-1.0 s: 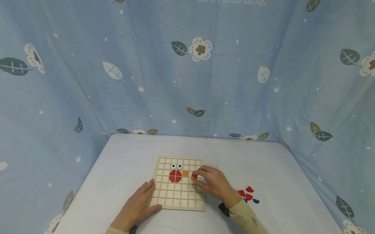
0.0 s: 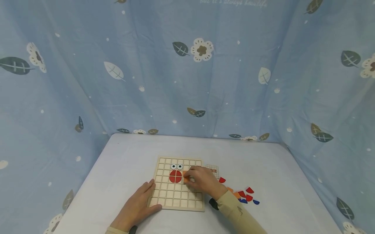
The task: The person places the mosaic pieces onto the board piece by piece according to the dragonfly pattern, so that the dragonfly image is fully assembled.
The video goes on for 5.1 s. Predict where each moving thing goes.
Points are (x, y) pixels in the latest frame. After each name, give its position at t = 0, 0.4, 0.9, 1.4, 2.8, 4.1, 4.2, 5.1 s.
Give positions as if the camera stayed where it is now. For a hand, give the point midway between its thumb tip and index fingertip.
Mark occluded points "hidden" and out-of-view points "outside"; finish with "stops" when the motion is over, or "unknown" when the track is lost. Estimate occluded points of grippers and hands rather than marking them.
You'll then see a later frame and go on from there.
right hand: (184, 182) (183, 183) (183, 183) (186, 179) (230, 192) stops

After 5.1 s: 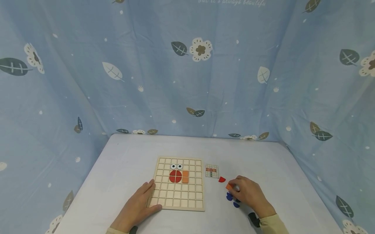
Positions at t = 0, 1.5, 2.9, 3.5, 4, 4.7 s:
orange square tile: (229, 187) (216, 179) (169, 167) (167, 170) stops
right hand: (229, 192) (214, 181) (166, 168) (163, 173) stops

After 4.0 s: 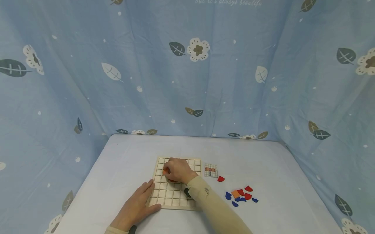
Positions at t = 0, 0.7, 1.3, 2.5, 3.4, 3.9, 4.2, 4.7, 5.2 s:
right hand: (163, 175) (162, 175) (163, 171) (207, 177) (236, 198) (233, 199) (233, 199) (233, 197) (230, 194)

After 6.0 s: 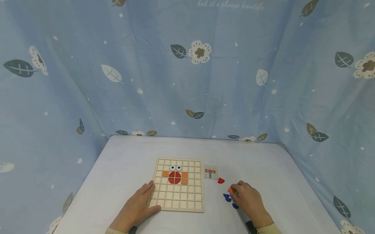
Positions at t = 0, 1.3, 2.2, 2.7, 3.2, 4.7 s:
orange square tile: (231, 190) (229, 183) (210, 174) (195, 177) (180, 170) (165, 177)
right hand: (231, 196) (228, 187) (209, 178) (194, 180) (179, 173) (162, 181)

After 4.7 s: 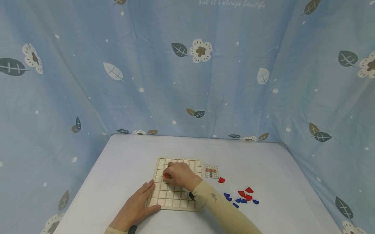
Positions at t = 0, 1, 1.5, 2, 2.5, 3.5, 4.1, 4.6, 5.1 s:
right hand: (162, 180) (162, 183) (163, 183) (163, 178) (174, 175) (231, 174) (249, 187) (250, 193) (247, 193)

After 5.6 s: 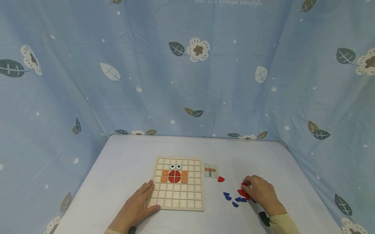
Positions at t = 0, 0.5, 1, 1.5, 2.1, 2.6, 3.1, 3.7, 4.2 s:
red quarter-circle tile: (244, 185) (243, 183) (242, 182) (238, 176) (225, 167) (211, 166) (199, 164) (192, 169) (191, 172)
right hand: (243, 190) (241, 188) (242, 187) (237, 180) (222, 171) (208, 169) (196, 167) (188, 173) (188, 175)

